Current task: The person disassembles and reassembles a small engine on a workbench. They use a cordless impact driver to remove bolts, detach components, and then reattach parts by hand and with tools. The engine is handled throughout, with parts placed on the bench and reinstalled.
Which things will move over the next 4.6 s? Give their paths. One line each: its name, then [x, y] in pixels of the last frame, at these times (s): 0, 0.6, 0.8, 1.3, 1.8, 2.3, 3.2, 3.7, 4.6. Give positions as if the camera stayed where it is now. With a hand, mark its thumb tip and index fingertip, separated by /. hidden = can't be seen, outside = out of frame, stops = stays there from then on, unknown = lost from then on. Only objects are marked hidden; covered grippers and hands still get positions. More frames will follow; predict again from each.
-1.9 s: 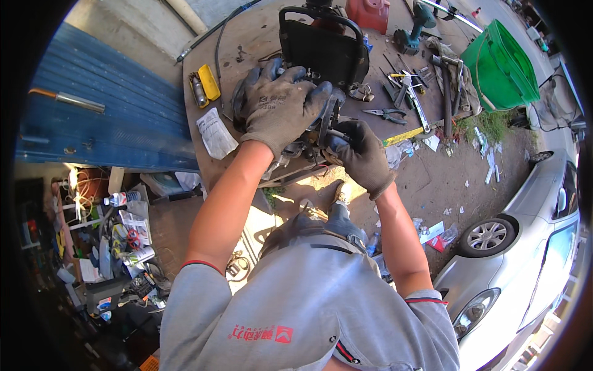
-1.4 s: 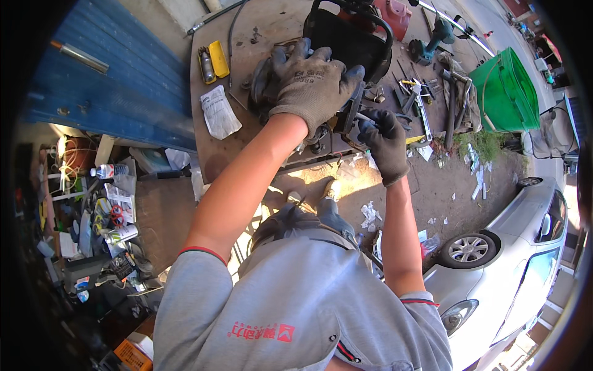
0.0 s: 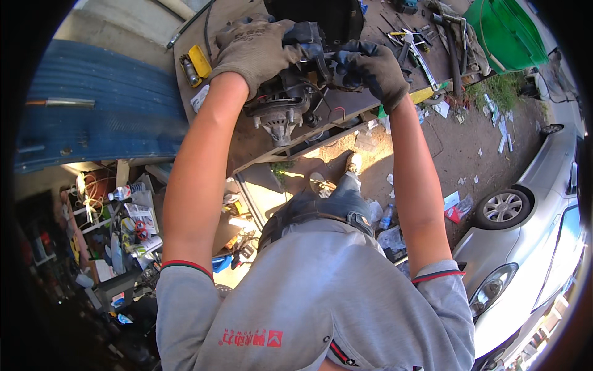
small engine with black backpack frame: [285, 82] [280, 82] [279, 81] [282, 77] [286, 77] [283, 77] [269, 78] [227, 87] [260, 82]
small metal screwdriver: [334, 56] [325, 37] [324, 32] [380, 49] hidden hidden hidden hidden hidden
left hand: [295, 50]/[285, 21] [275, 46]/[262, 22] [271, 41]/[256, 20] [265, 40]/[254, 24] [263, 42]/[254, 21] [267, 41]/[257, 21] [249, 30]/[245, 24] [218, 33]/[205, 4] [251, 26]/[218, 20]
right hand: [344, 56]/[337, 52] [320, 38]/[322, 41] [319, 34]/[323, 40] [388, 45]/[383, 41] [348, 55]/[342, 66] [339, 64]/[332, 75] [346, 90]/[338, 85] [311, 137]/[308, 113] [354, 72]/[333, 72]

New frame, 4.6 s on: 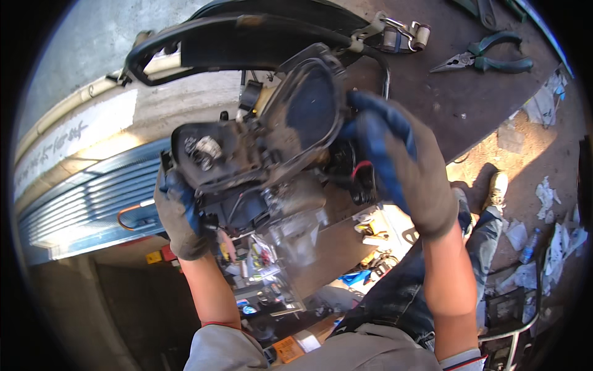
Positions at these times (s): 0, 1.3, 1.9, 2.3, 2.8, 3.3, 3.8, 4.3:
small engine with black backpack frame: [259, 181] [270, 166] [270, 174] [268, 178] [269, 176] [272, 176] [272, 173] [264, 179]
green-handled needle-nose pliers: [480, 58] [480, 58] [481, 55] [490, 73] [340, 166] [339, 159] [349, 162] [353, 160]
left hand: [175, 171]/[180, 147] [237, 153]/[211, 126] [235, 146]/[213, 124] [232, 147]/[214, 126] [238, 141]/[219, 115] [241, 142]/[220, 114] [241, 141]/[222, 116] [232, 145]/[216, 121]
right hand: [352, 135]/[350, 122] [464, 48]/[463, 42] [508, 72]/[501, 56] [498, 128]/[505, 122] [323, 230]/[356, 231] [320, 212]/[349, 202] [341, 221]/[360, 202] [346, 218]/[361, 195]

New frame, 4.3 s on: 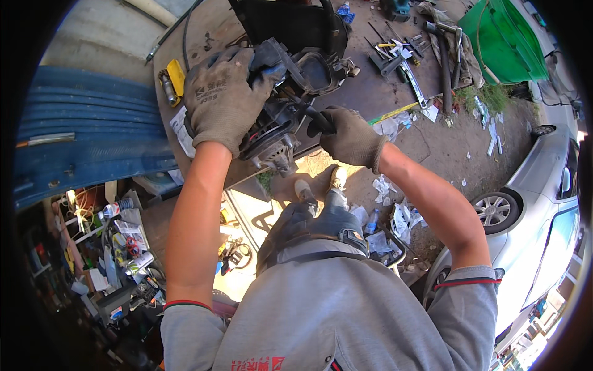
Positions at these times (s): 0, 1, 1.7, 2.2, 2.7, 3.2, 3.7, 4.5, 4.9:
green-handled needle-nose pliers: [313, 115] [314, 112] [315, 118] [315, 118] [312, 112] [340, 135] [375, 101] [371, 96] [371, 96]
teal cordless impact driver: [396, 8] [396, 8] [396, 8] [396, 8] [396, 8] [396, 8] [396, 8] [396, 8] outside
left hand: [264, 74]/[246, 51] [265, 73]/[252, 49] [264, 75]/[249, 51] [258, 79]/[246, 52] [265, 75]/[252, 49] [265, 85]/[248, 53] [264, 109]/[267, 68] [281, 154]/[252, 94] [284, 146]/[255, 89]
right hand: [321, 139]/[320, 132] [319, 139]/[321, 140] [330, 140]/[320, 136] [331, 138]/[320, 134] [328, 134]/[327, 129] [358, 167]/[344, 155] [362, 114]/[369, 112] [407, 75]/[410, 71] outside

